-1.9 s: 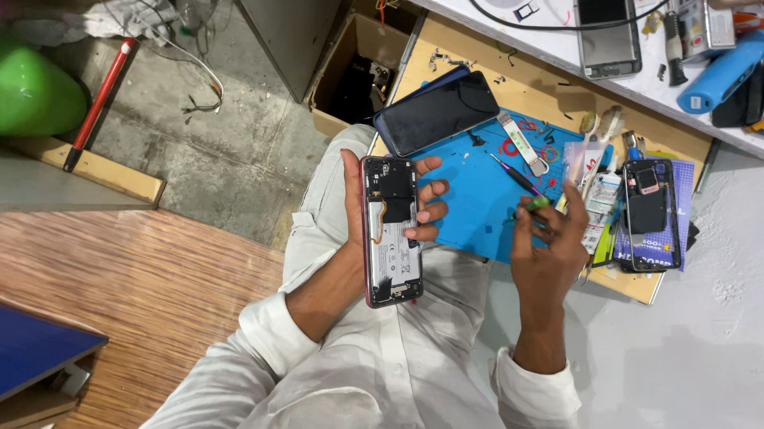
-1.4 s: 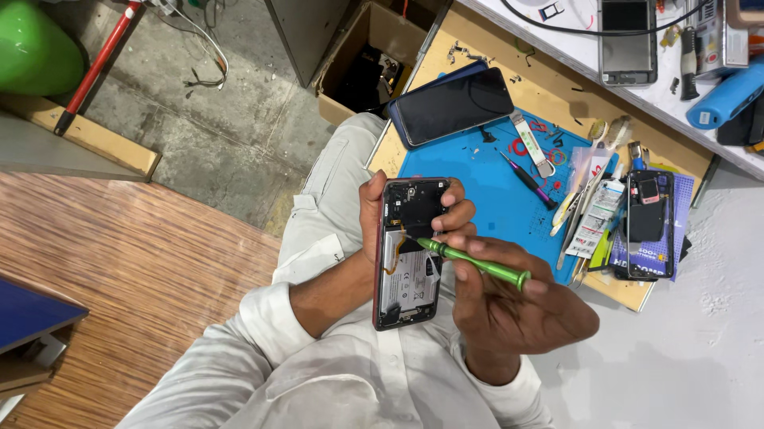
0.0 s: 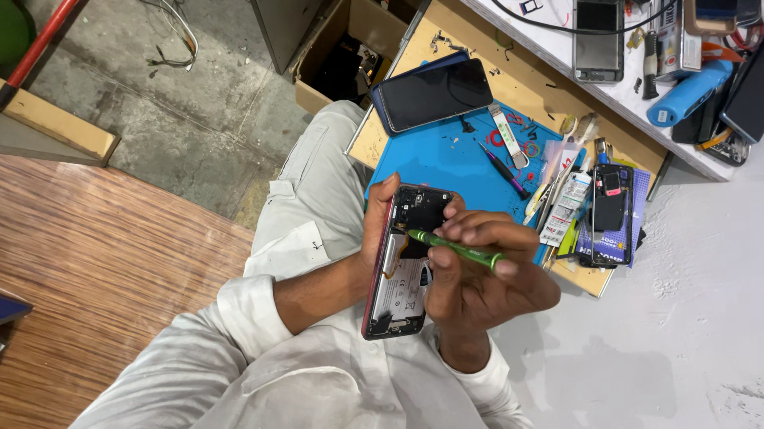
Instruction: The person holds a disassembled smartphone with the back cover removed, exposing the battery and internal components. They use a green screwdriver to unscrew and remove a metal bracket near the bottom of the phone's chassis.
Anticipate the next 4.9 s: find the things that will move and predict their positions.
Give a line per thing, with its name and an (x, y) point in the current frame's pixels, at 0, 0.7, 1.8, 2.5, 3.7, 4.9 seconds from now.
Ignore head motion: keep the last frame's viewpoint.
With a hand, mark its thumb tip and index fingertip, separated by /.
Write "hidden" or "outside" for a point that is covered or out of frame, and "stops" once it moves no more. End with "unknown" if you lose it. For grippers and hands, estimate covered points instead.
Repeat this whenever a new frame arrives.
opened smartphone with exposed battery: (403, 262) (405, 266) (407, 270) (406, 275) (404, 288) (404, 294)
green screwdriver: (451, 247) (459, 245) (468, 237) (464, 246) (472, 225) (492, 215)
left hand: (390, 172)/(444, 216) (394, 173)/(445, 224) (400, 181)/(452, 212) (407, 189)/(452, 216) (422, 194)/(455, 253) (425, 194)/(461, 263)
right hand: (441, 246)/(506, 256) (445, 244)/(520, 251) (453, 235)/(536, 248) (437, 241)/(528, 255) (464, 233)/(528, 225) (486, 214)/(551, 211)

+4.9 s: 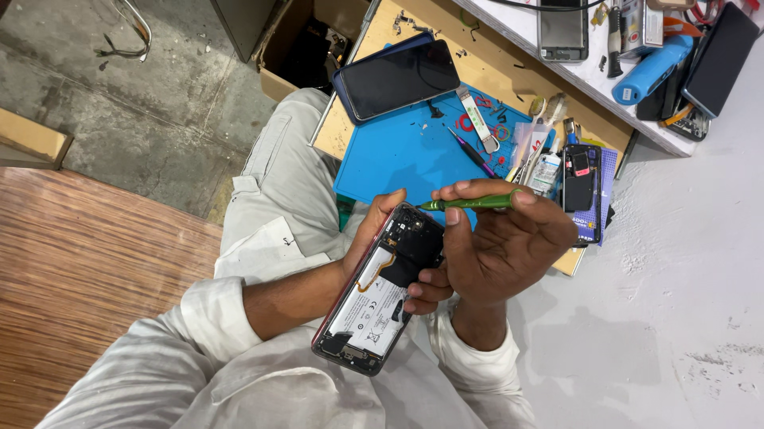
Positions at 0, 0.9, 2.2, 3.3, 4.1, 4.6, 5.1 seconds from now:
opened smartphone with exposed battery: (381, 290) (389, 303) (380, 302) (380, 290) (370, 280) (422, 198) (395, 170)
green screwdriver: (463, 204) (480, 223) (471, 200) (445, 234) (462, 231) (509, 223) (485, 244)
left hand: (397, 184)/(437, 254) (417, 202)/(448, 276) (413, 198)/(443, 272) (408, 192)/(443, 255) (413, 191)/(434, 250) (298, 128)/(421, 152) (425, 217)/(417, 120)
right hand: (458, 203)/(521, 196) (468, 222)/(532, 216) (451, 211)/(513, 183) (419, 244)/(441, 220) (432, 241)/(430, 224) (487, 216)/(485, 207) (486, 244)/(498, 209)

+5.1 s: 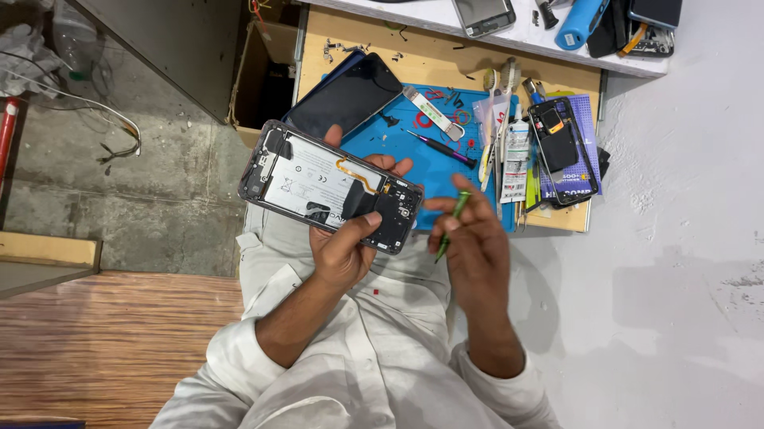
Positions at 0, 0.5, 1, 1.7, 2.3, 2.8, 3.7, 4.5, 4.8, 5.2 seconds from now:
opened smartphone with exposed battery: (331, 187) (324, 190) (319, 193) (321, 206) (317, 204) (314, 201) stops
green screwdriver: (452, 224) (475, 246) (453, 242) (421, 227) (421, 217) (439, 230) (424, 235) (426, 228) (425, 226) (431, 219)
left hand: (374, 222)/(337, 131) (370, 238)/(339, 134) (364, 239)/(335, 140) (358, 239)/(336, 161) (354, 240)/(329, 155) (351, 239)/(326, 151) stops
right hand: (452, 224)/(456, 184) (463, 237)/(536, 249) (435, 236)/(499, 244) (423, 237)/(447, 220) (411, 229)/(459, 204) (430, 231)/(481, 225) (406, 237)/(447, 224) (420, 230)/(465, 214) (416, 229)/(466, 214) (416, 236)/(474, 208)

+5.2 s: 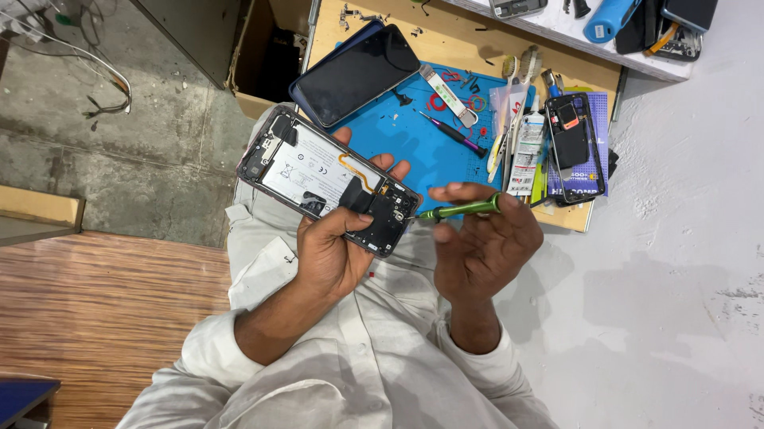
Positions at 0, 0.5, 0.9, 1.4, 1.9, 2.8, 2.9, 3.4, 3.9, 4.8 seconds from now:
green screwdriver: (457, 210) (455, 225) (440, 231) (429, 226) (416, 233) (426, 224) (426, 221) (430, 217) (440, 218) (401, 222)
left hand: (365, 226)/(346, 133) (365, 227)/(346, 133) (365, 229)/(344, 135) (357, 225)/(335, 135) (358, 228)/(340, 138) (357, 220)/(339, 136) (356, 221)/(338, 136) (357, 220)/(337, 135) (353, 228)/(337, 133) (358, 241)/(348, 144)
right hand: (439, 226)/(506, 202) (439, 230)/(507, 220) (417, 236)/(483, 226) (419, 231)/(461, 203) (386, 239)/(442, 226) (421, 229)/(462, 212) (416, 226)/(471, 217) (415, 225)/(473, 207) (432, 221)/(492, 209) (384, 222)/(429, 213)

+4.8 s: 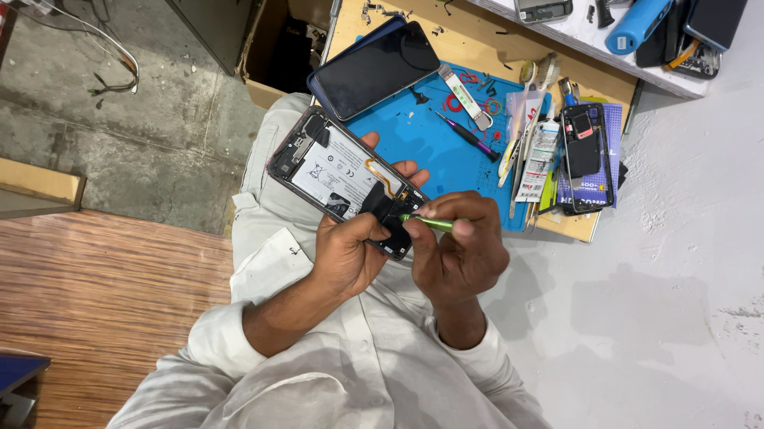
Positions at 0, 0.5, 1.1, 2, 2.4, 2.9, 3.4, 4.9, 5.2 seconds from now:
opened smartphone with exposed battery: (346, 184) (347, 185) (348, 182) (348, 179) (347, 156) (356, 143) (451, 179) (349, 124) (353, 131)
green screwdriver: (430, 222) (434, 217) (443, 214) (442, 206) (442, 167) (459, 161) (499, 181) (461, 163) (462, 163)
left hand: (379, 238)/(373, 139) (379, 239)/(374, 140) (381, 239)/(373, 136) (379, 230)/(372, 133) (385, 195)/(360, 115) (390, 180)/(364, 107) (433, 194)/(467, 133) (369, 161)/(351, 79) (361, 153)/(359, 86)
right hand: (409, 221)/(463, 214) (425, 231)/(479, 207) (433, 213)/(496, 205) (430, 213)/(494, 194) (422, 173)/(485, 151) (448, 165)/(502, 151) (473, 179)/(524, 172) (444, 162)/(442, 154) (444, 163)/(440, 158)

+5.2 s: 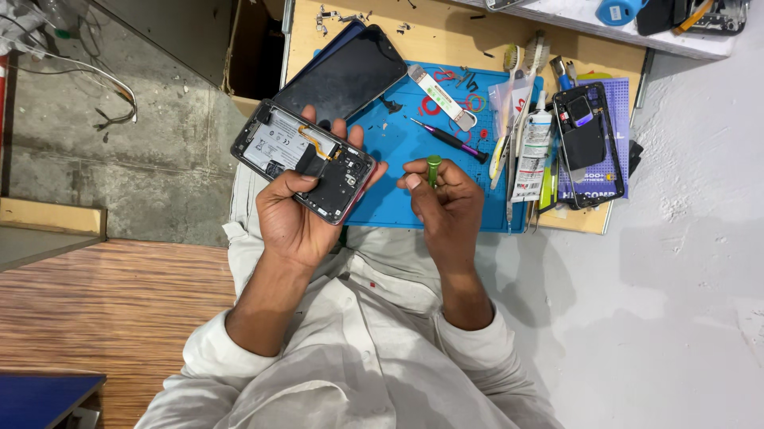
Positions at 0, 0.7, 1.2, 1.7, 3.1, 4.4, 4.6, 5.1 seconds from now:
opened smartphone with exposed battery: (304, 161) (294, 160) (294, 162) (303, 169) (307, 172) stops
green screwdriver: (432, 173) (445, 164) (419, 208) (404, 209) (422, 205) (410, 226) (412, 221) (422, 217)
left hand: (311, 186)/(308, 110) (340, 211)/(311, 112) (343, 208)/(308, 112) (352, 212)/(323, 120) (347, 222)/(323, 124) stops
right hand: (412, 176)/(408, 171) (426, 173)/(437, 137) (400, 203)/(403, 199) (377, 202)/(389, 200) (424, 220)/(468, 199) (392, 229)/(447, 226) (415, 229)/(453, 211) (397, 217)/(466, 208)

